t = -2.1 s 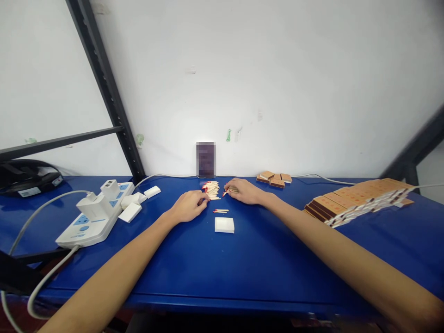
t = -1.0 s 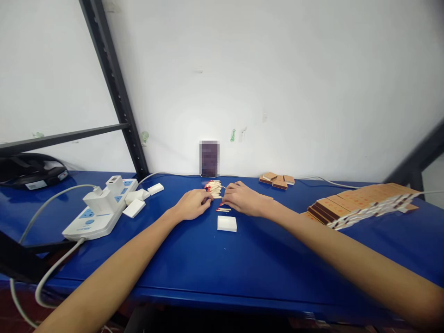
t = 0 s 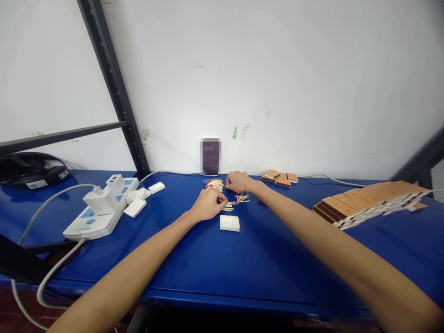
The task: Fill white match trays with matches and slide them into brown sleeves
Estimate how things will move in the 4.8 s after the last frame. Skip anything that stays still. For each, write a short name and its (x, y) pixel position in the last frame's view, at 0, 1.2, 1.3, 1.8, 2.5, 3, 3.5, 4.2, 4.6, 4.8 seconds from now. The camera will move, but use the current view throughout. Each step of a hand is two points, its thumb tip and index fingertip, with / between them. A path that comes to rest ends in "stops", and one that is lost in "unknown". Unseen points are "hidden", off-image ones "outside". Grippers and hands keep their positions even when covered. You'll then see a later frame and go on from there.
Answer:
left hand: (226, 201)/(229, 206) (210, 187)/(213, 190) (204, 183)/(207, 186) (203, 188)/(206, 188) (221, 201)/(225, 198) (227, 205)/(233, 203) (227, 207)/(229, 208) (224, 209)/(226, 211) (229, 224)/(232, 223) (226, 221)/(223, 220)
right hand: (228, 187)/(229, 188) (237, 190)/(231, 192) (234, 191)/(231, 193) (229, 194)/(230, 197) (254, 199)/(241, 196) (248, 198)/(241, 197) (244, 198)/(245, 199) (237, 200)/(235, 201) (232, 201)/(228, 200) (234, 209)/(230, 207)

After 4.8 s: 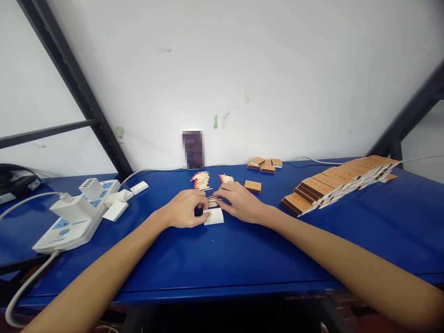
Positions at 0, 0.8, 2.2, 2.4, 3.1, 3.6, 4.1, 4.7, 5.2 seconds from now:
white match tray: (214, 216) (217, 226) stops
left hand: (210, 215)/(207, 214) (201, 200)/(205, 200) (198, 194)/(199, 200) (200, 193)/(195, 199) (213, 216)/(210, 215) (212, 220)/(206, 222) (203, 200)/(202, 204) (205, 203)/(205, 206) (207, 201)/(208, 202)
right hand: (217, 201)/(214, 200) (217, 211)/(215, 213) (214, 204)/(214, 207) (216, 205)/(216, 208) (218, 203)/(215, 206) (218, 203)/(217, 206) (220, 202)/(217, 204) (216, 204)/(217, 207) (217, 200)/(216, 201)

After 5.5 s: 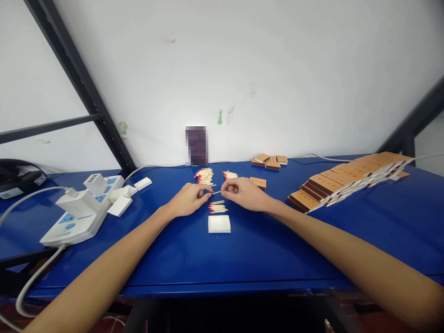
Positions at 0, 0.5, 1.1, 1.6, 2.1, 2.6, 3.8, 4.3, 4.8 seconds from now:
red-tipped match: hidden (230, 190) (220, 195) (219, 201) hidden hidden hidden hidden hidden
red-tipped match: hidden hidden hidden (231, 189) (228, 193) (220, 201) hidden hidden hidden
right hand: (224, 193)/(224, 196) (237, 188)/(237, 190) (223, 192)/(223, 197) (236, 187)/(234, 188) (230, 190)/(231, 193) (235, 186)/(233, 186) (225, 193)/(227, 197) (228, 190)/(231, 193) (239, 184)/(238, 184)

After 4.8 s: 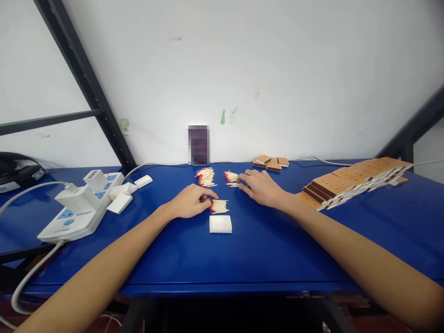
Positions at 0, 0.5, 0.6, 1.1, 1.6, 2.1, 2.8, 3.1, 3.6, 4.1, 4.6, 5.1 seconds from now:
red-tipped match: (234, 186) (219, 196) (219, 199) (222, 199) hidden hidden hidden hidden hidden hidden hidden hidden
red-tipped match: hidden hidden hidden (231, 184) (227, 189) (224, 190) hidden hidden hidden hidden hidden hidden
red-tipped match: hidden hidden hidden hidden hidden hidden hidden hidden (231, 183) (223, 189) (219, 198) hidden
left hand: (207, 201)/(218, 202) (207, 200)/(219, 189) (208, 200)/(219, 193) (209, 202)/(221, 195) (207, 201)/(219, 199) (206, 201)/(219, 200) (207, 196)/(214, 196) (207, 198)/(214, 200) (209, 201)/(219, 199) (208, 199)/(218, 189) (209, 199)/(218, 198) (208, 198)/(215, 197)
right hand: (241, 184)/(240, 184) (225, 193)/(226, 196) (224, 192)/(226, 196) (237, 182)/(238, 185) (233, 187)/(236, 190) (226, 190)/(230, 192) (233, 195)/(235, 198) (228, 198)/(232, 200) (239, 181)/(238, 181) (229, 187)/(231, 190) (237, 179)/(236, 180) (237, 179)/(236, 181)

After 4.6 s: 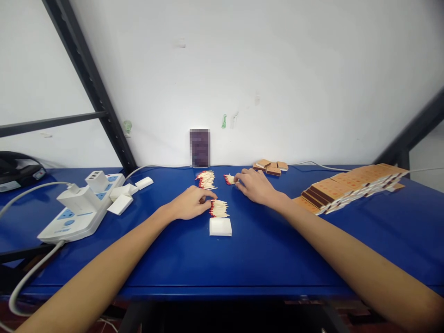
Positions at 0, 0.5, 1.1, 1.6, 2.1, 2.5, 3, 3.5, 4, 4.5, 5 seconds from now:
red-tipped match: hidden hidden hidden hidden hidden hidden hidden (231, 184) (218, 193) (219, 199) (219, 199)
right hand: (238, 182)/(237, 183) (237, 182)/(237, 184) (229, 190)/(230, 192) (239, 182)/(237, 183) (235, 181)/(234, 182) (234, 181)/(234, 183) (234, 182)/(232, 184) (233, 182)/(233, 184) (221, 190)/(223, 193) (234, 185)/(234, 187) (236, 184)/(235, 184)

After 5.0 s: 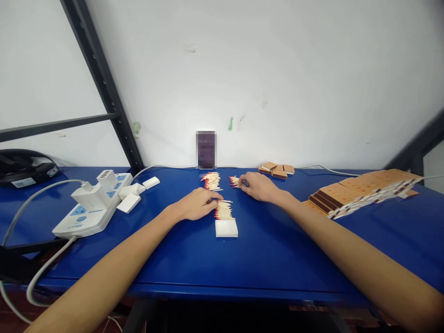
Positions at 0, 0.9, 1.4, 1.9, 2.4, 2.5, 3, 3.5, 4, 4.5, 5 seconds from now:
right hand: (242, 186)/(241, 186) (236, 188)/(234, 190) (240, 187)/(241, 190) (230, 191)/(231, 195) (242, 184)/(239, 183) (241, 183)/(239, 184) (228, 193)/(229, 196) (241, 182)/(241, 182) stops

